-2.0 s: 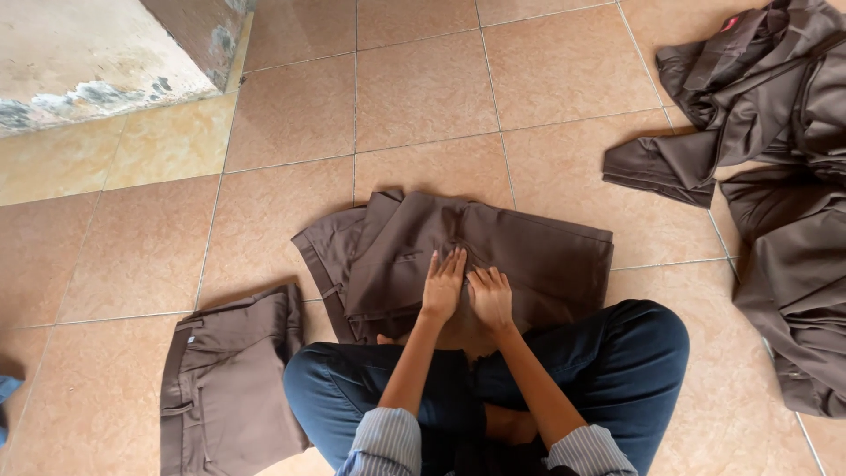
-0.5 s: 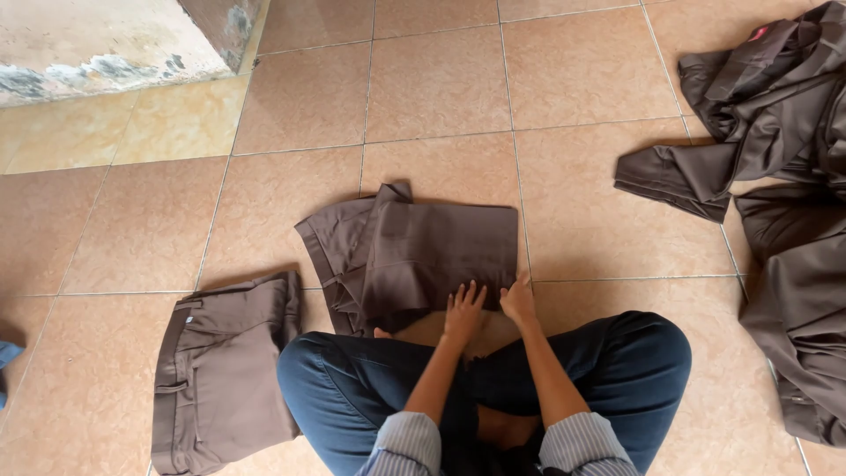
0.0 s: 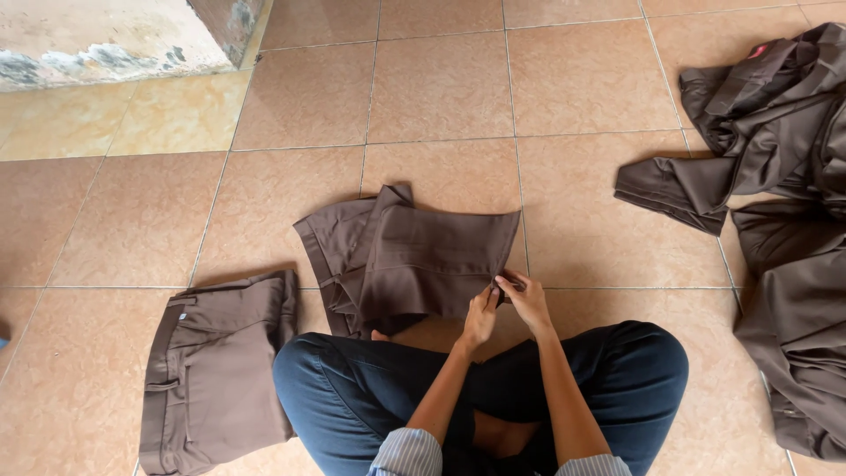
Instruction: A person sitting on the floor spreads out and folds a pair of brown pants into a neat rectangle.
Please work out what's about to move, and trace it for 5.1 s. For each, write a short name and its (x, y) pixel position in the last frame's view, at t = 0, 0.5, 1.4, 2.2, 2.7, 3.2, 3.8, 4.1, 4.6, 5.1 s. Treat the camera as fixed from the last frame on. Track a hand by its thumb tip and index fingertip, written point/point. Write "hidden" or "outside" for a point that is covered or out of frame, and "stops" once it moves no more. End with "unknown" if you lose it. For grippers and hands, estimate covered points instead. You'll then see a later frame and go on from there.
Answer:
brown pants: (410, 262) (409, 263) (410, 266) (523, 236) (528, 258) (536, 257) (520, 260) stops
left hand: (494, 288)/(503, 291) (483, 271)/(486, 272) (509, 291)/(511, 261) (419, 300)/(413, 278) (405, 314)/(413, 327) (390, 297)/(404, 302) (373, 275)/(327, 296) (477, 315)/(435, 282) (502, 324)/(465, 276) (459, 281)/(429, 252)
right hand: (495, 277)/(500, 270) (515, 280)/(514, 276) (506, 257)/(509, 263) (826, 224)/(817, 210) (774, 289)/(775, 284) (635, 277)/(649, 251) (631, 312)/(637, 288) (644, 303)/(652, 288) (746, 309)/(766, 307) (606, 219)/(635, 196)

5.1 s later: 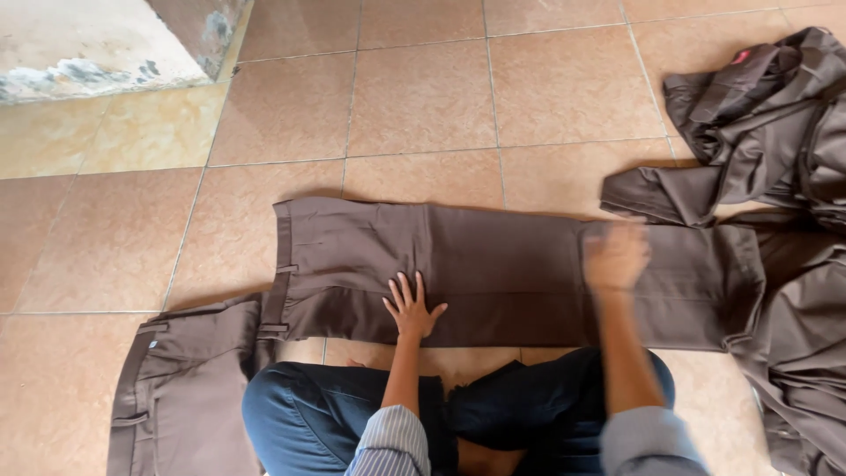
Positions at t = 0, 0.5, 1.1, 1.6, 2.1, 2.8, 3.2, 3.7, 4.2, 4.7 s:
brown pants: (509, 278) (506, 284) (502, 278) (502, 278) (499, 278) (509, 285) (535, 287) (471, 281) (462, 283) (463, 283)
left hand: (447, 303)/(415, 273) (417, 302)/(376, 288) (436, 290)/(414, 266) (430, 286)/(406, 262) (427, 288)/(403, 265) (510, 337)/(478, 307) (536, 352)/(513, 311) (560, 274)/(559, 267) (551, 284)/(540, 265) (540, 308)/(526, 284)
right hand: (595, 239)/(624, 216) (508, 280)/(522, 255) (495, 271)/(507, 249) (578, 243)/(585, 225) (612, 294)/(613, 265) (755, 305)/(758, 312) (835, 290)/(845, 295) (621, 271)/(621, 262) (581, 292)/(583, 287) (632, 305)/(655, 307)

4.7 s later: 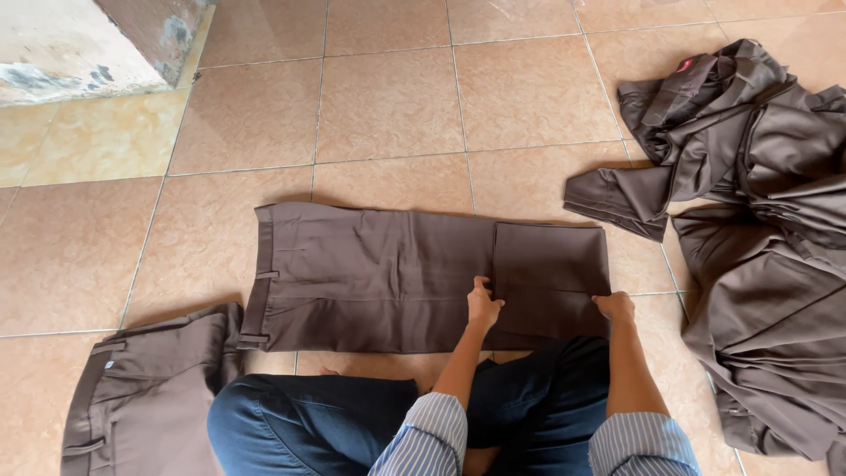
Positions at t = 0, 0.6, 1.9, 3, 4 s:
left hand: (502, 304)/(488, 280) (539, 323)/(536, 295) (450, 273)/(432, 264) (440, 291)/(428, 266) (447, 304)/(442, 279)
right hand: (590, 298)/(612, 300) (607, 253)/(615, 252) (465, 290)/(475, 265) (522, 272)/(539, 269) (543, 292)/(553, 291)

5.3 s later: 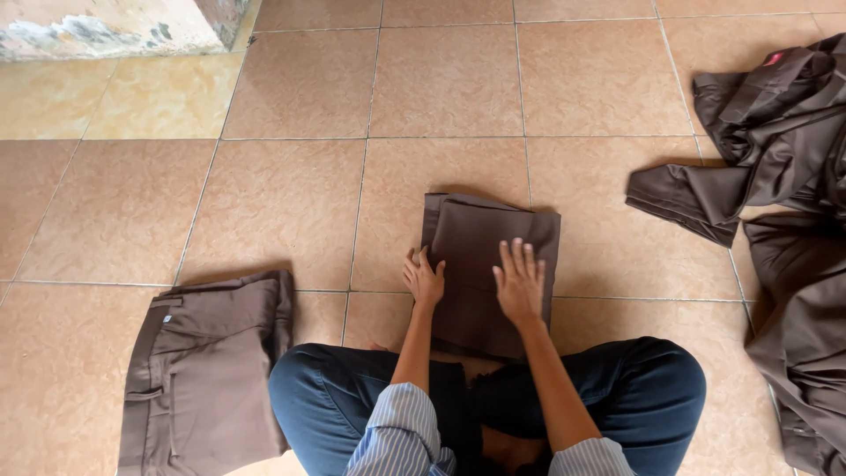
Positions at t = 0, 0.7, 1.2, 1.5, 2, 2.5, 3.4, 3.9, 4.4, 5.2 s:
brown pants: (489, 275) (494, 284) (500, 281) (492, 283) (485, 290) (328, 258) (208, 379) (254, 416) stops
left hand: (443, 261)/(425, 249) (452, 269)/(444, 256) (440, 260)/(444, 253) (420, 244)/(438, 247) (446, 269)/(431, 263) (302, 230)/(290, 222) (169, 388)/(159, 395) (175, 325)/(156, 319) (460, 314)/(453, 301) (468, 347)/(467, 341)
right hand: (496, 270)/(502, 246) (541, 276)/(550, 258) (567, 282)/(557, 273) (574, 289)/(570, 296) (537, 275)/(546, 275) (427, 221)/(436, 208) (289, 353)/(306, 335) (407, 300)/(408, 298) (728, 305)/(724, 296) outside

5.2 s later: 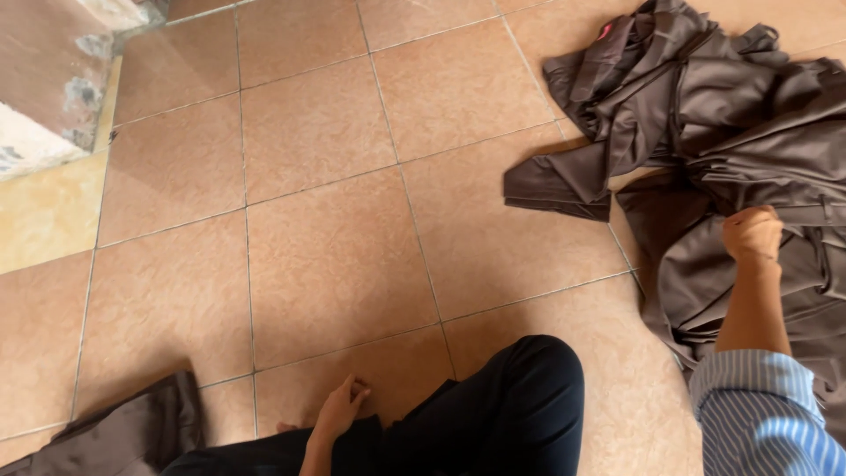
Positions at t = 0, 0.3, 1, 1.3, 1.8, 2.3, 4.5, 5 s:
brown pants with red label: (787, 172) (743, 195) (400, 419) (361, 386) (306, 396) (374, 350) (403, 243) (401, 314)
left hand: (365, 393)/(366, 385) (367, 391)/(365, 383) (403, 387)/(381, 340) (334, 343)/(325, 331) (250, 399)/(263, 384) (346, 399)/(351, 347) (268, 256)/(248, 233) (338, 325)/(328, 316)
right hand: (735, 221)/(736, 225) (739, 238)/(766, 236) (320, 412)/(304, 393) (390, 387)/(395, 332) (480, 273)/(475, 265) (410, 393)/(394, 355) (577, 180)/(574, 159) (497, 276)/(499, 266)

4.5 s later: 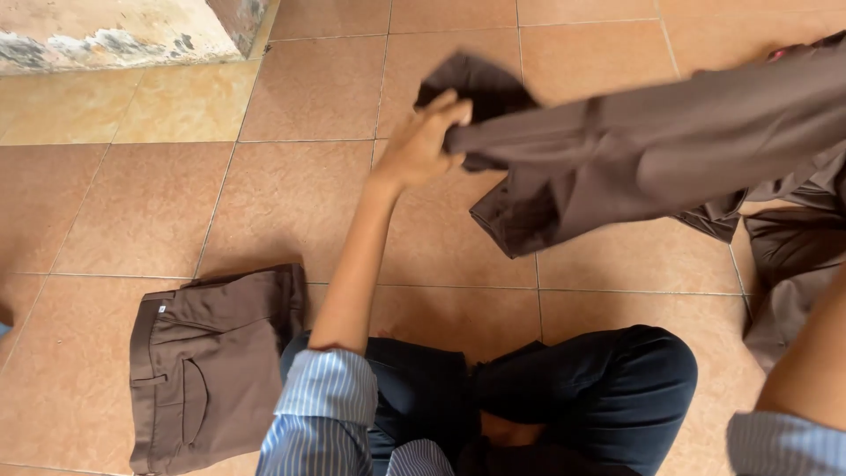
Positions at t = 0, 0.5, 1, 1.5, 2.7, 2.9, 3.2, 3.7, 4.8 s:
brown pants with red label: (621, 152) (543, 243) (545, 234) (535, 211) (561, 86) (550, 92) (570, 245) (574, 256) (600, 273)
left hand: (454, 158)/(454, 130) (442, 257)/(433, 247) (448, 245)/(433, 247) (457, 221)/(438, 237) (380, 62)/(374, 39) (372, 119)/(373, 99) (413, 272)/(402, 266) (430, 327)/(424, 321) (497, 336)/(487, 299)
right hand: (763, 149)/(767, 128) (612, 244)/(618, 235) (517, 287)/(547, 283) (526, 227)/(531, 222) unknown

